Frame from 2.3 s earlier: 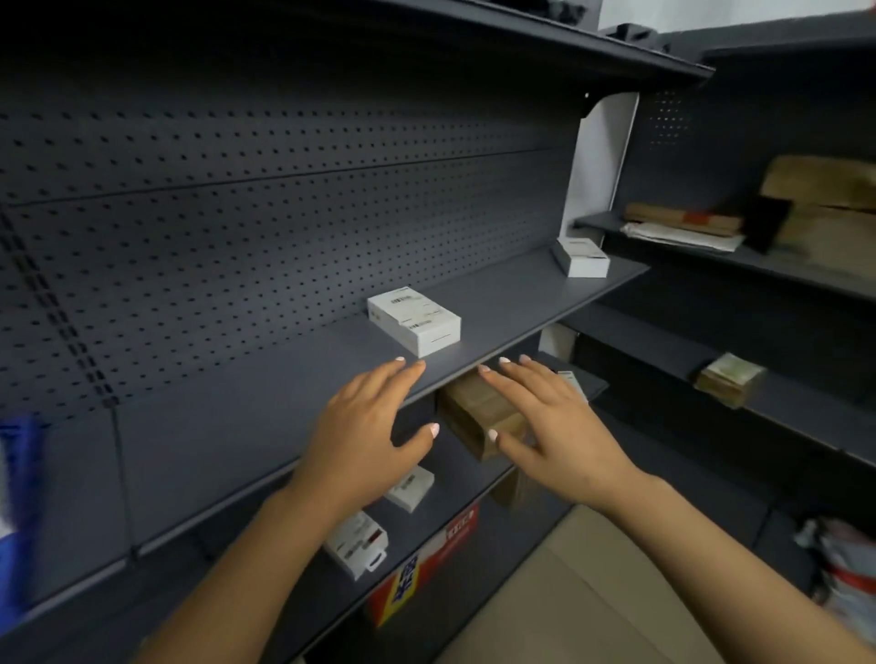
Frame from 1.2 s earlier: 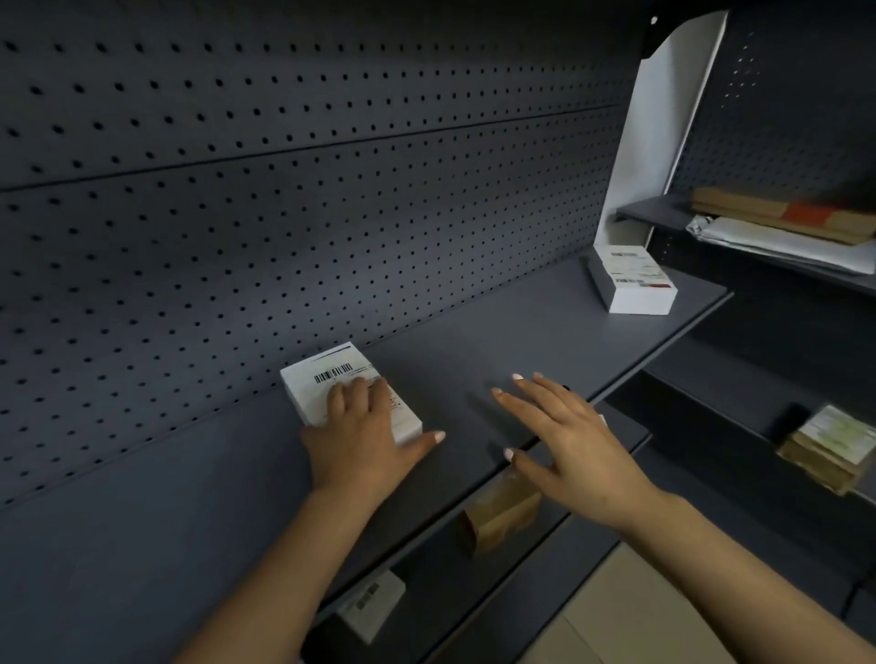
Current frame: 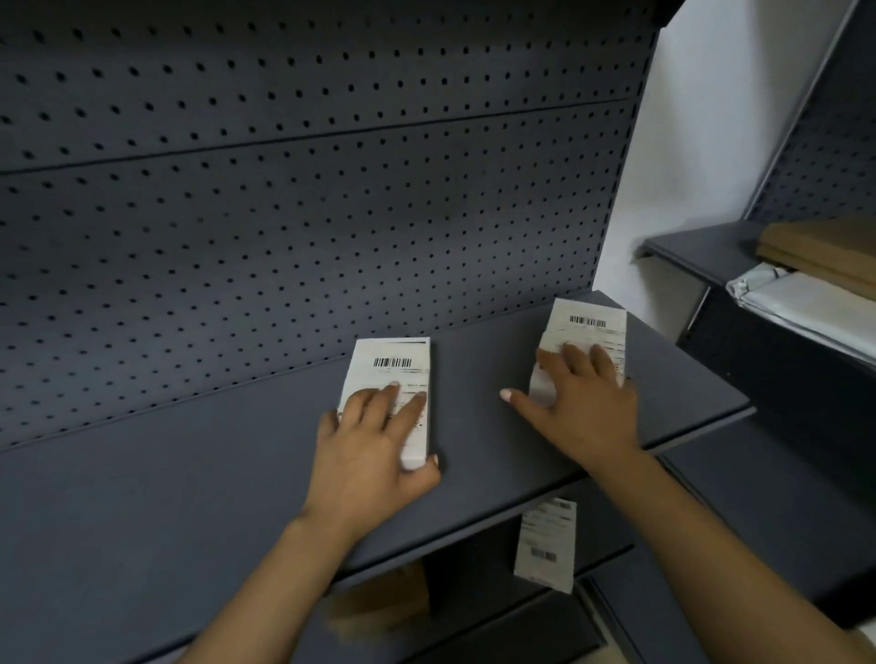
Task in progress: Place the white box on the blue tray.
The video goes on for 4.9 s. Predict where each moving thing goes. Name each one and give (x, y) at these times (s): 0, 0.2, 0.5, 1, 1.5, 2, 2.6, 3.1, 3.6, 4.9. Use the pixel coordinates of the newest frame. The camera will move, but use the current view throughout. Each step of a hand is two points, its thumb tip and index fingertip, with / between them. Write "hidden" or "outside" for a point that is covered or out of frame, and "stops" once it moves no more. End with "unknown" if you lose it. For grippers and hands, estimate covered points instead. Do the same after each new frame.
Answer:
white box with barcode label: (387, 400) (388, 401) (380, 401) (80, 549) hidden hidden hidden hidden hidden hidden
white box with red and grey patch on label: (582, 350) (581, 347) (568, 350) (270, 488) hidden hidden hidden hidden hidden hidden
left hand: (432, 459)/(415, 406) (442, 461)/(418, 401) (435, 457)/(414, 405) outside/(100, 592) unknown
right hand: (508, 393)/(541, 351) (511, 385)/(541, 352) (523, 404)/(537, 372) (260, 604)/(269, 510) unknown

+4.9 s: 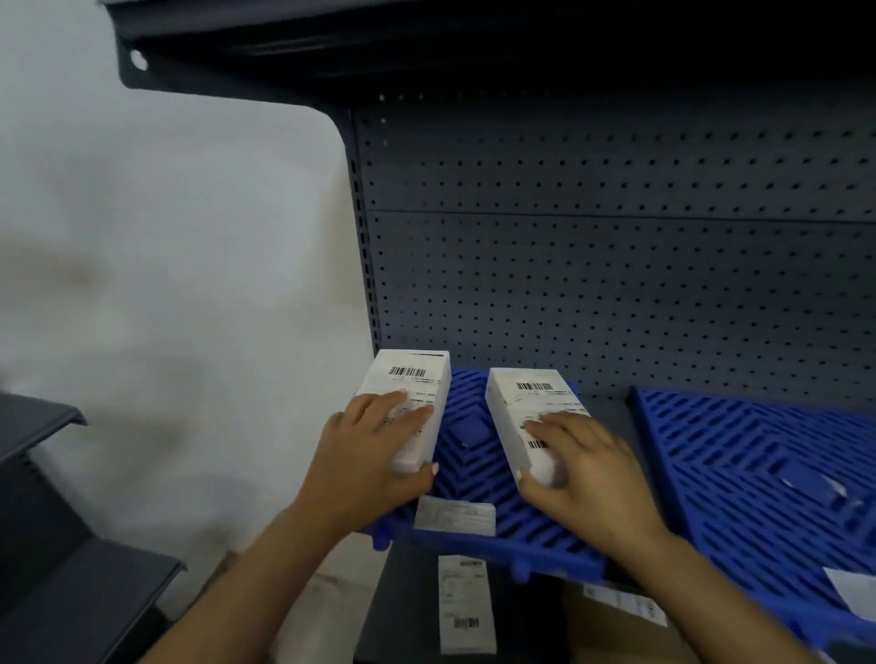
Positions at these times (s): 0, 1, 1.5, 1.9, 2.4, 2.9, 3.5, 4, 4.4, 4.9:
white box with barcode label: (404, 407) (390, 383) stops
left hand: (432, 468)/(421, 415) (501, 433)/(480, 338) unknown
right hand: (521, 478)/(529, 431) (561, 443)/(560, 399) outside unknown

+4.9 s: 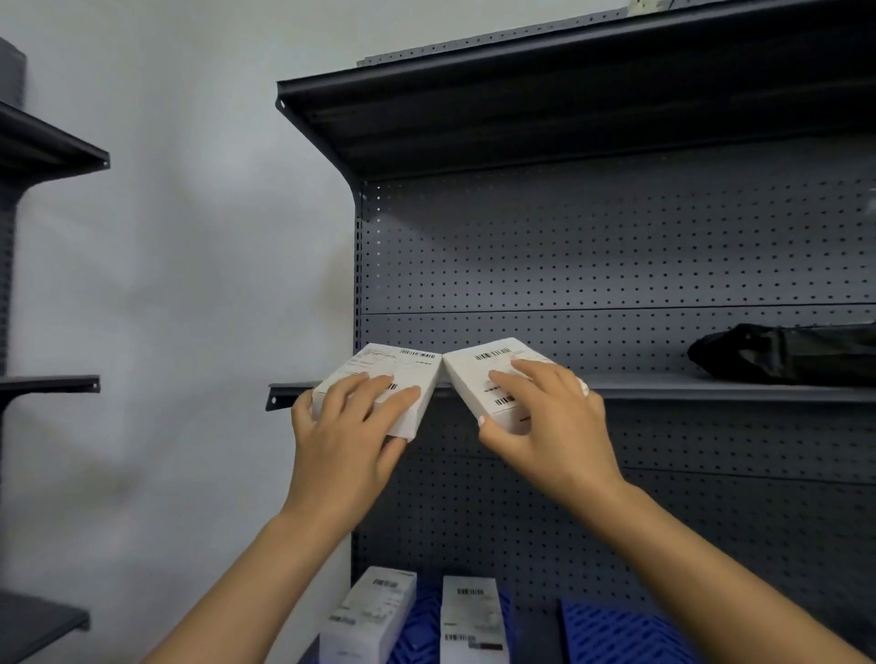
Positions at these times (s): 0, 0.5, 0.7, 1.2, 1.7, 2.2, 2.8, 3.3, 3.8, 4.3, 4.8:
flat white box with shipping label: (379, 387) (499, 508) (604, 585) outside outside outside outside outside stops
flat white box with two barcodes: (506, 383) (761, 564) outside outside outside outside outside outside stops
left hand: (399, 432)/(407, 390) (564, 623)/(574, 561) outside/(720, 657) outside outside outside outside outside outside outside outside
right hand: (481, 412)/(488, 367) outside/(784, 596) outside outside outside outside outside outside outside outside outside

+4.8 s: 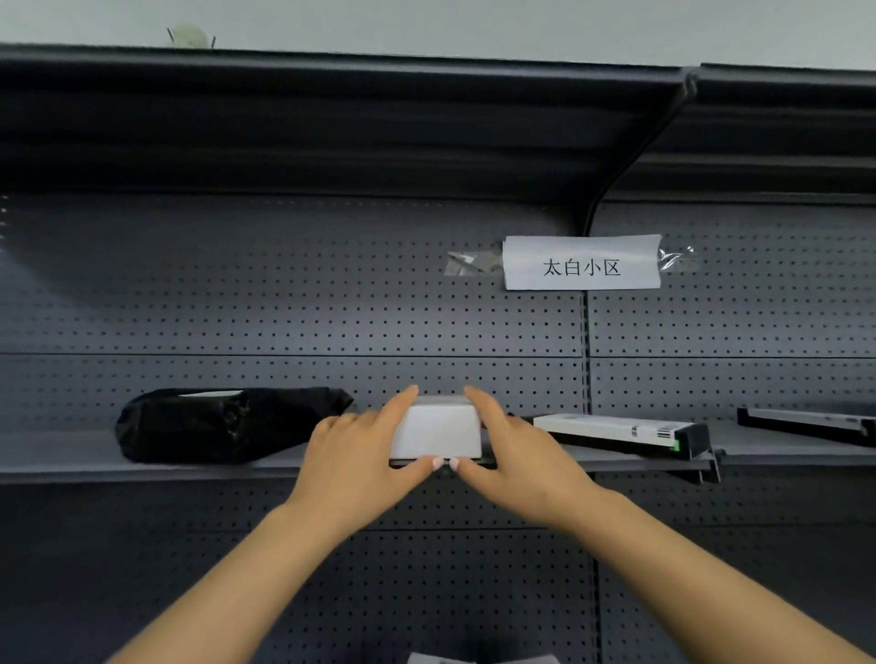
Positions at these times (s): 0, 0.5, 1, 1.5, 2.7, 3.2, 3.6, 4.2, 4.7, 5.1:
thick white box with red-striped label: (437, 427) (440, 408) (459, 506) outside outside outside outside outside stops
left hand: (440, 449)/(414, 371) (445, 464)/(422, 398) (465, 636)/(418, 512) outside outside outside outside outside outside outside
right hand: (447, 454)/(460, 379) (456, 461)/(469, 392) (496, 623)/(507, 498) outside outside outside outside outside outside outside

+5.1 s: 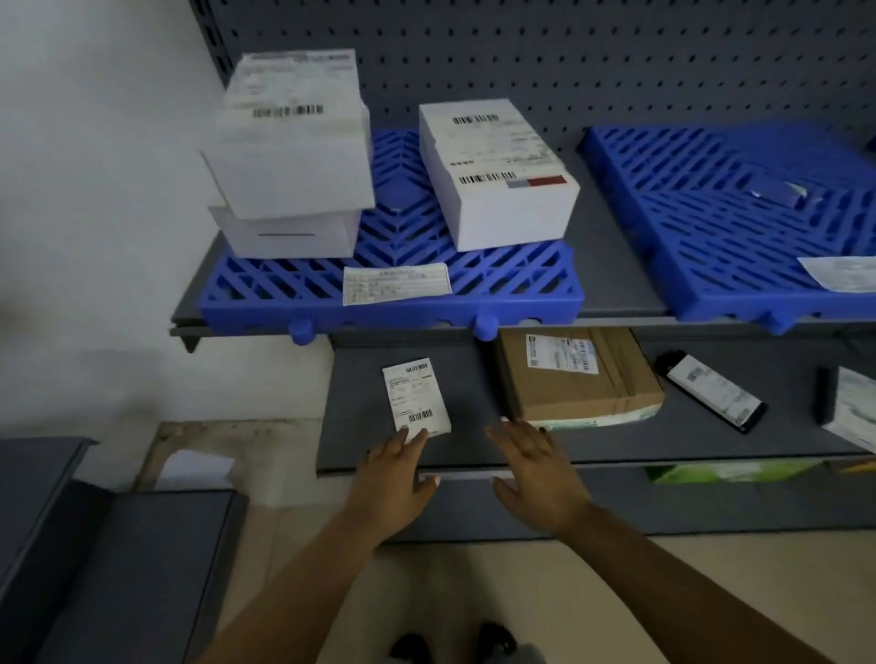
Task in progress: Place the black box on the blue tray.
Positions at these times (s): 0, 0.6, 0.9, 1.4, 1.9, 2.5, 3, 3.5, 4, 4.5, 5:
slim white box with shipping label: (416, 398) (416, 393) (420, 408) (453, 452) (760, 613) hidden outside outside outside outside outside
left hand: (437, 472)/(423, 423) (456, 417)/(438, 388) (456, 434)/(445, 402) (480, 531)/(477, 475) outside/(777, 636) unknown
right hand: (492, 480)/(488, 427) (506, 453)/(505, 418) (520, 462)/(515, 425) (568, 530)/(556, 473) outside/(847, 612) unknown

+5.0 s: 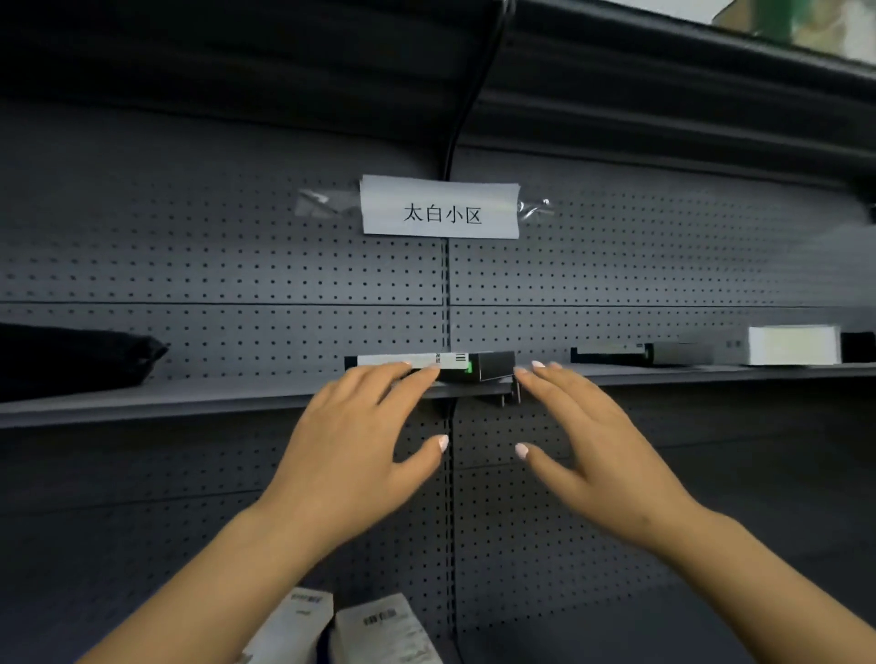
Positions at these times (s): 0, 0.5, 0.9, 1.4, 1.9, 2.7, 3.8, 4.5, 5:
black box with white label and green corner: (430, 366) (430, 366) (467, 364) (470, 365) (475, 370) (419, 459) outside outside outside
black box with white label: (641, 355) (641, 355) (641, 355) (636, 347) (601, 349) (599, 488) outside outside outside
left hand: (445, 435)/(434, 361) (484, 386)/(474, 323) (515, 358)/(515, 328) (531, 364)/(521, 334) (516, 374)/(523, 331) (412, 569)/(440, 535) outside outside outside
right hand: (514, 445)/(513, 364) (486, 412)/(479, 337) (545, 403)/(532, 338) (625, 398)/(627, 349) (648, 401)/(620, 340) (614, 564)/(587, 539) outside outside outside

